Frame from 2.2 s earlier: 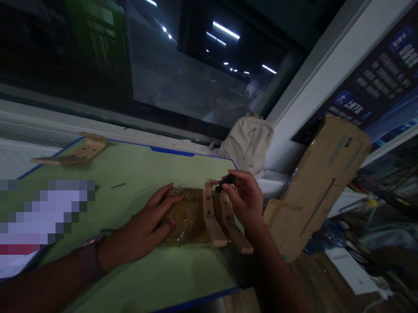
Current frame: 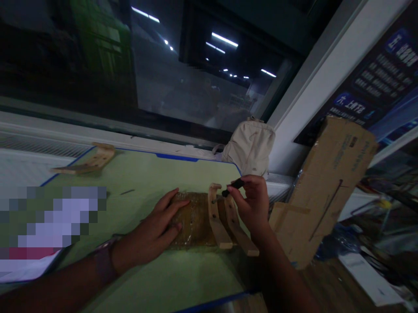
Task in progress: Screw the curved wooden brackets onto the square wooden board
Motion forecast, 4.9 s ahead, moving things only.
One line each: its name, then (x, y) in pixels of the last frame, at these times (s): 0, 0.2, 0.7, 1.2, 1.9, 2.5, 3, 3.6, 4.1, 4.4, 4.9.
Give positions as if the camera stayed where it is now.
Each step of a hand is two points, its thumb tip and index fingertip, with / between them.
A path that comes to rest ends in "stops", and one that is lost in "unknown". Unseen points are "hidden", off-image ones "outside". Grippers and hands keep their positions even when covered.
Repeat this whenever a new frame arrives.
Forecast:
right hand: (229, 188)/(239, 182) (228, 192)/(236, 183) (230, 186)/(240, 178) (229, 188)/(239, 181) (229, 188)/(231, 184) (230, 186)/(230, 178) (227, 188)/(231, 175) (232, 186)/(231, 172) (231, 187)/(228, 174) (233, 191)/(230, 170) (235, 185)/(234, 176)

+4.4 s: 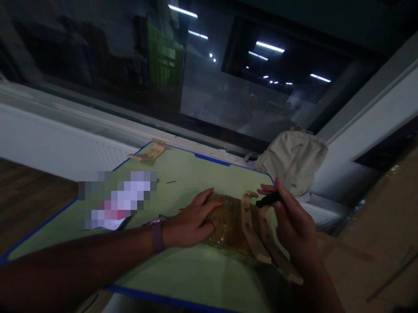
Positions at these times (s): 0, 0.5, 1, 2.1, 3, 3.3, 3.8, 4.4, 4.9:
right hand: (274, 203)/(274, 180) (277, 198)/(277, 188) (276, 200)/(280, 194) (274, 200)/(276, 191) (270, 199)/(273, 187) (275, 201)/(274, 182) (274, 199)/(281, 194) stops

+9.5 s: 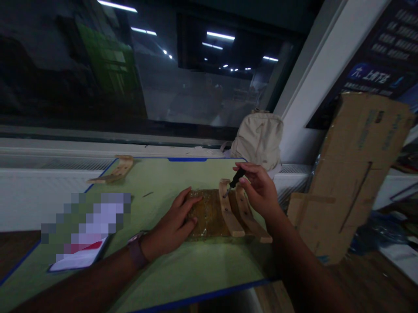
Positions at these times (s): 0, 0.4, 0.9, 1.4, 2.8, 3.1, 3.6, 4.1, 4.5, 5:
right hand: (239, 180)/(240, 169) (239, 180)/(242, 171) (241, 177)/(242, 170) (236, 181)/(239, 173) (232, 177)/(241, 171) (235, 179)/(229, 165) (236, 178)/(232, 169) (236, 181)/(234, 172) (233, 185)/(235, 174) (234, 181)/(238, 171)

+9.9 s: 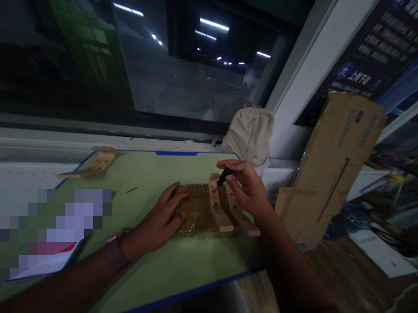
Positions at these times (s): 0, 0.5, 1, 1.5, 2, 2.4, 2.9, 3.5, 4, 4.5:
black-handled screwdriver: (224, 176) (228, 175) (227, 176) (229, 176) (230, 176) (226, 173) (227, 173) stops
right hand: (226, 178)/(226, 171) (225, 177)/(221, 164) (221, 176)/(223, 164) (226, 174)/(227, 166) (224, 175)/(229, 165) (224, 175)/(227, 162) (225, 174)/(229, 164) (227, 171)/(229, 166) (226, 173)/(227, 161) (226, 173)/(226, 162)

